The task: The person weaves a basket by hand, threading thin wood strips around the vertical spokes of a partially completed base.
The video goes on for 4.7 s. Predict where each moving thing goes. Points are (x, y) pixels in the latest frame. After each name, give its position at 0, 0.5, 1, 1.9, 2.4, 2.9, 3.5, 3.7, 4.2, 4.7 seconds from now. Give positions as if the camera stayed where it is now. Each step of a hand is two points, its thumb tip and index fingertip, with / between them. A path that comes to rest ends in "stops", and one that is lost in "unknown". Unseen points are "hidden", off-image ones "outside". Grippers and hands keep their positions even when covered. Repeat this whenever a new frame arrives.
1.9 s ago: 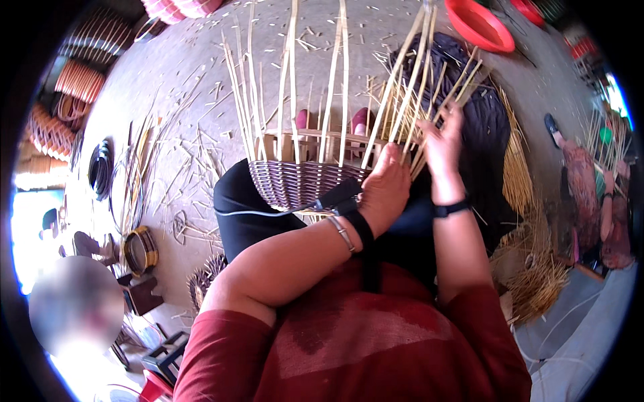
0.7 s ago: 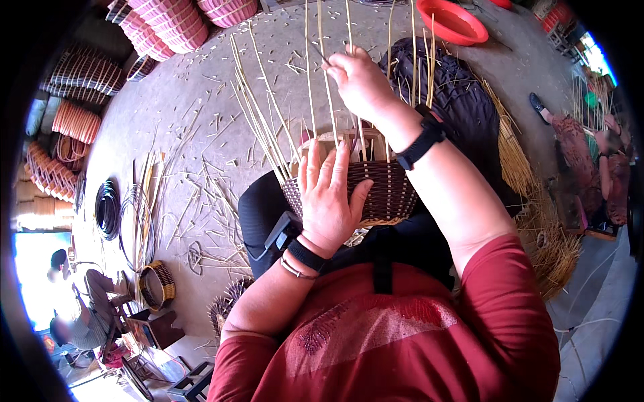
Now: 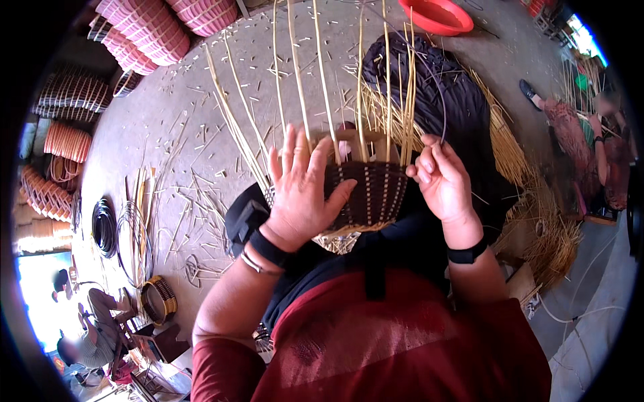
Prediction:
partly woven basket with upright spokes: (350, 187) (353, 183) (358, 178) (335, 195) (319, 195) (321, 192) (330, 184) (323, 187) (323, 188) (324, 200)
thin dark weaving strip: (444, 119) (447, 112) (448, 117) (374, 148) (322, 83) (349, 82) (377, 83) (386, 84) (420, 108) (348, 150)
left hand: (353, 186)/(332, 146) (366, 194)/(380, 160) (394, 194)/(393, 150) (336, 191)/(319, 175) (315, 195)/(301, 167) (322, 191)/(303, 164) (353, 189)/(348, 161) (369, 187)/(375, 156) (395, 165)/(377, 167) (295, 172)/(301, 166)
right hand: (447, 149)/(430, 139) (446, 136)/(427, 135) (451, 150)/(440, 135) (460, 78)/(419, 65) (340, 118)/(325, 129) (371, 124)/(368, 105) (406, 140)/(398, 124) (397, 121)/(391, 114) (441, 137)/(423, 133) (485, 74)/(439, 59)

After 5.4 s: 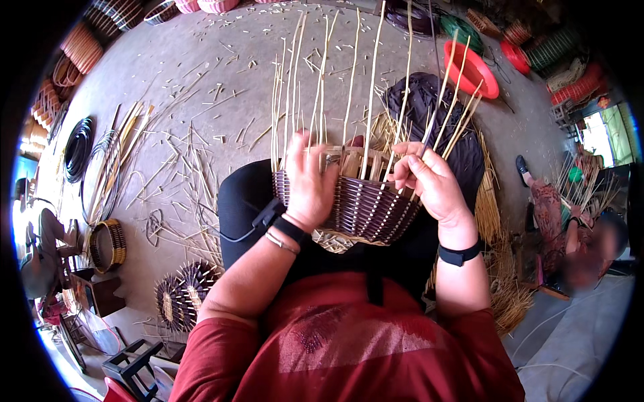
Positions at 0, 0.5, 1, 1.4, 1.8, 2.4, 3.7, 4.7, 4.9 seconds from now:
partly woven basket with upright spokes: (350, 198) (341, 194) (361, 193) (361, 193) (355, 185) (363, 196) (366, 189) (339, 200) (323, 192)
thin dark weaving strip: (433, 121) (377, 173) (412, 73) (423, 115) (471, 164) (450, 140) hidden (439, 137) (379, 131)
left hand: (343, 176)/(336, 156) (376, 207)/(355, 180) (400, 209)/(395, 179) (401, 209)/(419, 187) (423, 202)/(416, 190) (378, 159)/(372, 150) (399, 202)/(401, 183) (337, 161)/(327, 168) (293, 173)/(285, 168)
right hand: (420, 163)/(404, 157) (399, 125)/(412, 100) (418, 130)/(441, 99) (430, 154)/(436, 141) (476, 196)/(467, 183) (455, 173)/(431, 160) (417, 148)/(424, 128) (432, 191)/(387, 171) (372, 173)/(358, 173)

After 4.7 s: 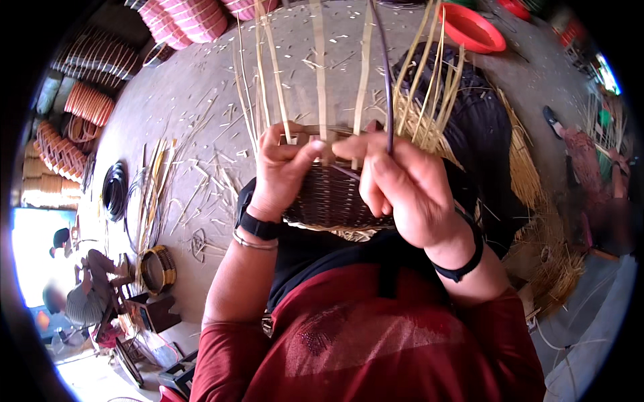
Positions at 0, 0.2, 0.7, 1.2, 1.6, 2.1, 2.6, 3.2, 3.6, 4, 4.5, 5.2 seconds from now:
partly woven basket with upright spokes: (340, 191) (338, 186) (345, 185) (354, 188) (362, 180) (363, 177) (356, 178) (358, 177) (361, 179) (359, 176) (356, 173) (361, 190)
thin dark weaving strip: (389, 106) (368, 115) (317, 80) (404, 127) hidden hidden hidden (414, 99) (438, 107) (456, 115) (478, 126) hidden
left hand: (329, 154)/(324, 163) (305, 174)/(297, 171) (364, 192)/(340, 163) (352, 154)/(344, 161) (372, 186)/(374, 156) (382, 182)/(382, 157) (408, 187)/(404, 171) (349, 156)/(343, 161) (394, 186)/(377, 153) (409, 184)/(419, 155) (434, 158)/(418, 151) (382, 203)/(361, 163)
right hand: (392, 164)/(348, 154) (370, 158)/(359, 161) (341, 116)/(338, 98) (407, 164)/(380, 150) (407, 125)/(396, 121) (433, 154)/(435, 138) (429, 134)/(453, 118) (426, 133)/(412, 130) (379, 99)/(388, 74) (453, 138)/(450, 131) (481, 154)/(468, 144) (361, 112)/(357, 109)

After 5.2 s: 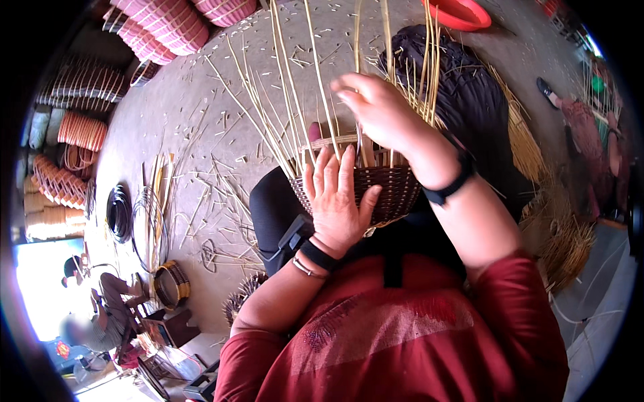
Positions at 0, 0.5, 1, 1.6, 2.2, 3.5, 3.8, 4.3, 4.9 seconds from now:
partly woven basket with upright spokes: (360, 186) (368, 179) (369, 178) (366, 174) (356, 176) (340, 178) (348, 181) (350, 178) (349, 173)
thin dark weaving strip: hidden hidden hidden (384, 55) hidden hidden (376, 98) hidden hidden
left hand: (383, 197)/(357, 159) (387, 185)/(368, 156) (384, 190)/(364, 162) (407, 186)/(404, 155) (422, 175)/(424, 153) (364, 182)/(340, 159) (358, 179)/(336, 158) (383, 175)/(369, 145) (408, 175)/(402, 142)
right hand: (350, 107)/(346, 104) (436, 158)/(425, 131) (371, 111)/(386, 87) (403, 93)/(407, 68) (420, 107)/(414, 92) (339, 112)/(337, 81) (371, 124)/(373, 99) (385, 104)/(380, 94) (411, 109)/(406, 90)

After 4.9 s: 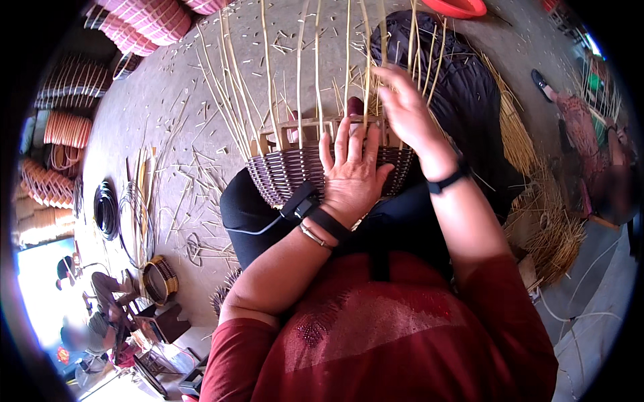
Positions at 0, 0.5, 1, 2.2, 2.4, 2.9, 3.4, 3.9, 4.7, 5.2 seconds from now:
partly woven basket with upright spokes: (324, 169) (321, 167) (317, 169) (338, 180) (336, 171) (337, 169) (317, 168) (311, 166) (311, 190) (311, 185)
thin dark weaving strip: hidden (461, 106) (438, 98) (431, 94) (387, 40) (457, 128) hidden hidden hidden hidden
left hand: (387, 170)/(381, 135) (394, 164)/(407, 141) (414, 165)/(405, 157) (382, 175)/(389, 140) (403, 172)/(400, 137) (403, 180)/(406, 150) (420, 158)/(420, 145) (429, 136)/(405, 124) (351, 180)/(328, 149) (371, 180)/(374, 149)
right hand: (391, 99)/(386, 78) (441, 129)/(432, 120) (459, 125)/(453, 115) (438, 128)/(426, 117) (409, 97)/(404, 88) (481, 69)/(471, 79) (425, 87)/(421, 70) (468, 101)/(439, 85) (337, 110)/(321, 84) (407, 112)/(398, 103)

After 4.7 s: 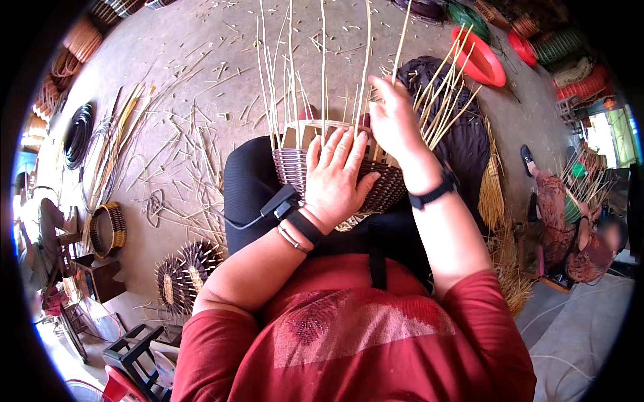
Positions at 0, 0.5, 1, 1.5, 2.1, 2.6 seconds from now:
partly woven basket with upright spokes: (340, 173) (339, 169) (348, 166) (359, 172) (366, 161) (362, 164)
thin dark weaving strip: hidden hidden (462, 137) (414, 107) (429, 108) hidden
left hand: (380, 177)/(373, 142) (395, 184)/(409, 158) (413, 168)/(402, 159) (339, 147)/(336, 121) (374, 172)/(372, 142) (387, 178)/(392, 156)
right hand: (389, 113)/(387, 86) (444, 139)/(438, 130) (459, 161)/(448, 153) (410, 135)/(394, 131) (426, 150)/(423, 134) (431, 131)/(451, 109)

